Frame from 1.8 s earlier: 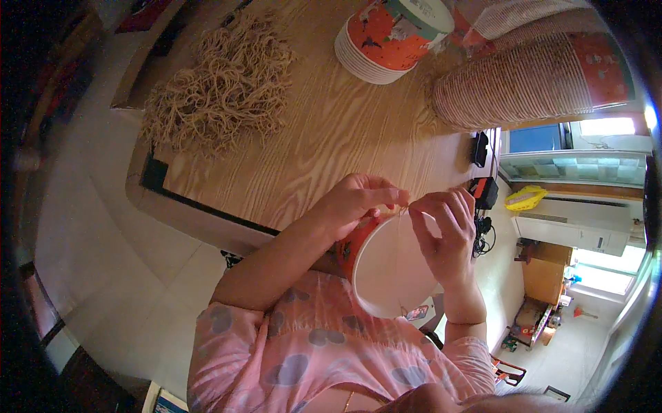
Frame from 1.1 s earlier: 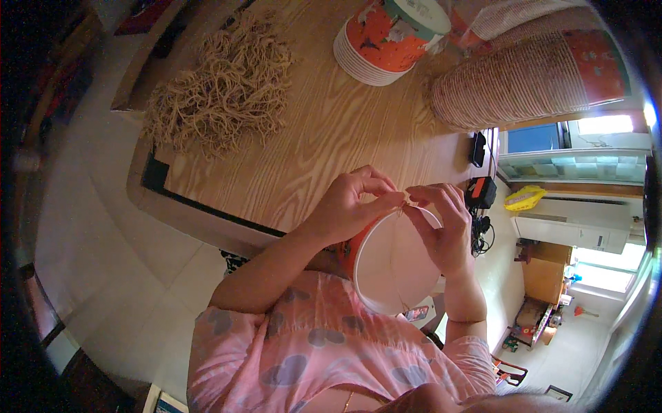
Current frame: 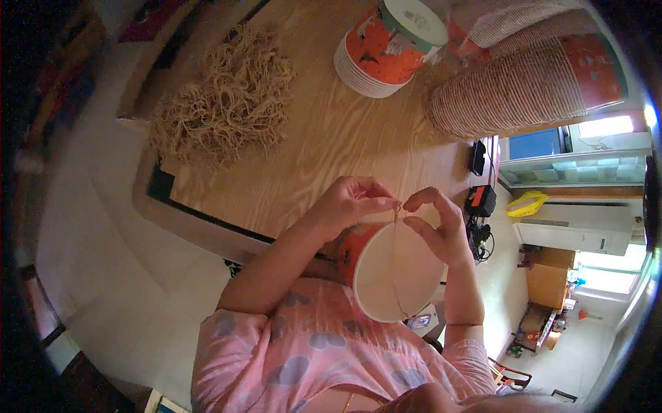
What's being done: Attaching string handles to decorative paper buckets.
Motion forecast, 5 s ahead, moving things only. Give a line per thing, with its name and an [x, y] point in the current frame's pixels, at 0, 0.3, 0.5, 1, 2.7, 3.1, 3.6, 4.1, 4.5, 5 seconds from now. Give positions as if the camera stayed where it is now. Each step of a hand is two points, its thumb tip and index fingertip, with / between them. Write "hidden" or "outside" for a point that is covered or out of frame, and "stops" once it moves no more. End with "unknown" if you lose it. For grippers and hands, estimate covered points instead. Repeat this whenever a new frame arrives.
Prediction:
piece of twine: [393, 253] [393, 254] [394, 254] [394, 255] [375, 236] [374, 240] [376, 247] [375, 248] [376, 250] [382, 244]
left hand: [391, 206]/[391, 204] [386, 201]/[388, 200] [382, 197]/[383, 195] [383, 196]/[382, 192] [375, 217]/[373, 203] [383, 212]/[378, 202] [369, 213]/[364, 209] [382, 217]/[381, 208] [378, 218]/[375, 210] [377, 218]/[371, 212]
right hand: [404, 221]/[413, 209] [395, 217]/[400, 209] [398, 214]/[401, 210] [399, 212]/[400, 209] [388, 213]/[389, 210] [386, 213]/[389, 208] [393, 215]/[394, 214] [393, 214]/[394, 212] [393, 218]/[394, 214] [392, 208]/[392, 203]

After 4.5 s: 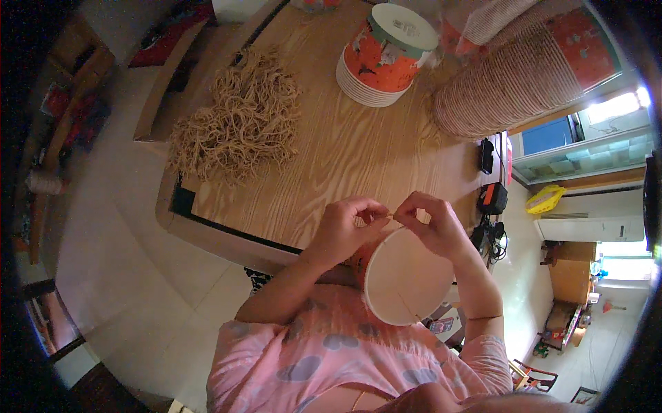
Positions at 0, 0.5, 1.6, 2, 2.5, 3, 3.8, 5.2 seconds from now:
orange paper bucket: [404, 274] [405, 273] [397, 279] [398, 277] [399, 280] [396, 267] [376, 252] [576, 153]
piece of twine: [386, 253] [391, 247] [382, 249] [380, 245] [375, 248] [382, 243] [392, 234] hidden
left hand: [385, 222]/[382, 214] [385, 222]/[380, 217] [392, 217]/[393, 211] [388, 217]/[384, 215] [380, 211]/[380, 212] [351, 224]/[362, 221] [372, 285]/[398, 272] [365, 222]/[391, 206]
right hand: [399, 221]/[401, 217] [398, 212]/[398, 207] [401, 216]/[398, 226] [402, 225]/[402, 230] [411, 229]/[410, 234] [436, 224]/[434, 226] [422, 253]/[423, 244] [584, 226]/[611, 218]

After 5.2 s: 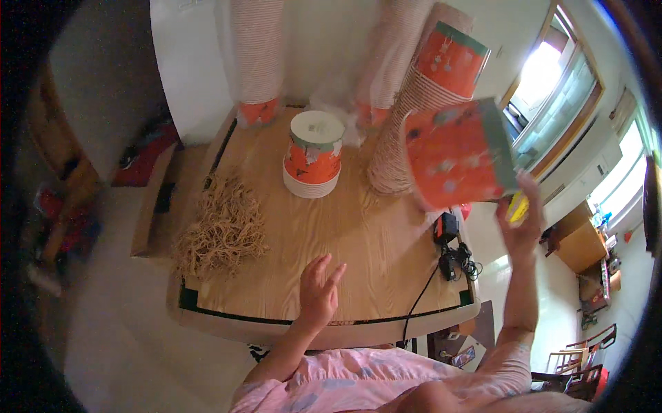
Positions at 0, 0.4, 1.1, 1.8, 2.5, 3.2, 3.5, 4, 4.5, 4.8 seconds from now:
orange paper bucket: [459, 153] [504, 39] [466, 37] [456, 50] [456, 57] [456, 61] [456, 61] [456, 61] hidden hidden
left hand: [332, 284]/[344, 264] [328, 286]/[329, 272] [330, 286]/[329, 275] [330, 288]/[329, 278] [329, 287]/[329, 279] [331, 288]/[332, 278] [329, 247]/[328, 234] [319, 214]/[320, 196] stops
right hand: [503, 198]/[518, 174] [548, 72]/[552, 51] [506, 44]/[502, 24] [495, 53]/[489, 32] [502, 64]/[488, 40] [499, 68]/[495, 39] [378, 150]/[384, 132] [328, 156]/[324, 142] [323, 146]/[323, 141] [322, 145]/[323, 142]

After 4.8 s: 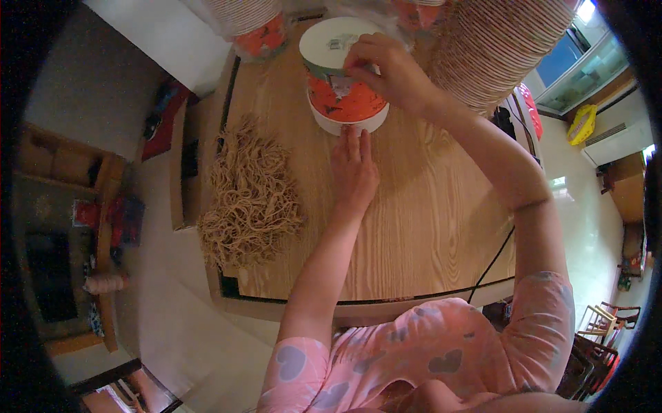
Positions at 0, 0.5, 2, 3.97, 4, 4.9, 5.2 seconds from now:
orange paper bucket: [344, 71] [341, 63] [383, 237] [406, 294] stops
left hand: [369, 159]/[363, 133] [369, 159]/[362, 133] [338, 254]/[337, 244] [409, 335]/[418, 325] [410, 336]/[419, 326] [410, 337]/[419, 331] [417, 342]/[422, 331]
right hand: [355, 70]/[354, 65] [351, 51]/[346, 46] [485, 249]/[487, 235] [439, 332]/[436, 325] [440, 332]/[436, 326] [442, 342]/[439, 338] [441, 341]/[440, 334]

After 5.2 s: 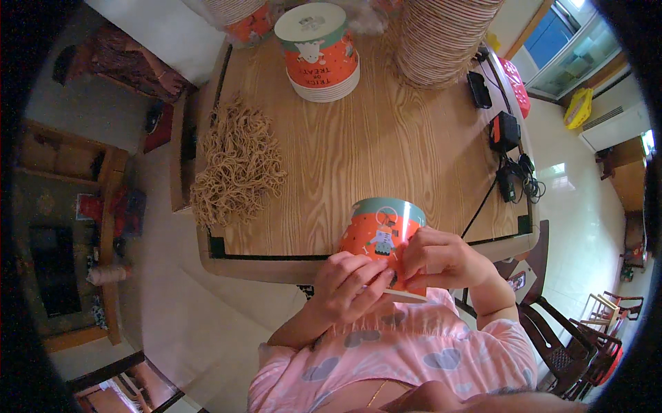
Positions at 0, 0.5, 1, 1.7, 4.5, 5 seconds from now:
orange paper bucket: [383, 247] [382, 247] [378, 233] [386, 198] [377, 226] [377, 226]
piece of twine: hidden hidden hidden hidden [336, 253] [390, 239]
left hand: [386, 286]/[389, 271] [381, 283]/[387, 270] [353, 231]/[358, 216] [318, 175]/[312, 165] [359, 251]/[356, 245] [371, 249]/[367, 247]
right hand: [413, 287]/[410, 276] [415, 286]/[406, 282] [449, 234]/[452, 221] [408, 253]/[398, 240] [429, 235]/[434, 214] [412, 243]/[411, 227]

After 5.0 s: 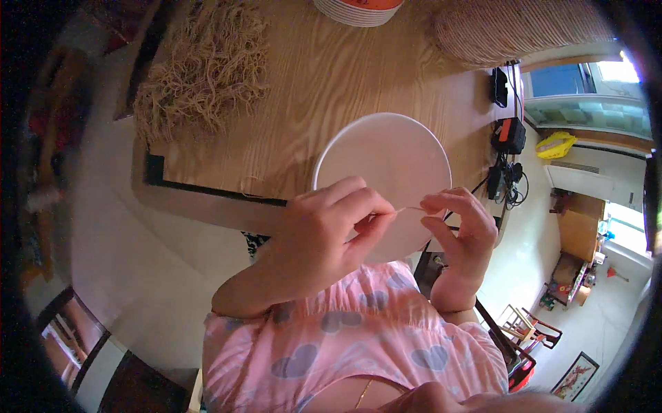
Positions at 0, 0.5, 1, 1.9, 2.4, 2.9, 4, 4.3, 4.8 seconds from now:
piece of twine: [405, 209] [405, 213] [406, 204] [430, 207] [426, 207] [434, 202] [429, 200] [433, 202] [306, 209]
left hand: [382, 216]/[381, 212] [393, 217]/[392, 214] [383, 205]/[381, 201] [418, 207]/[415, 200] [423, 211]/[415, 207] [425, 206]/[420, 199] [422, 207]/[417, 199] [425, 208]/[423, 197] [425, 193]/[420, 188]
right hand: [422, 219]/[430, 200] [402, 222]/[410, 209] [445, 213]/[450, 208] [427, 213]/[439, 197] [428, 218]/[436, 203] [432, 206]/[450, 194] [426, 211]/[436, 197] [432, 205]/[442, 202] [462, 174]/[464, 180]

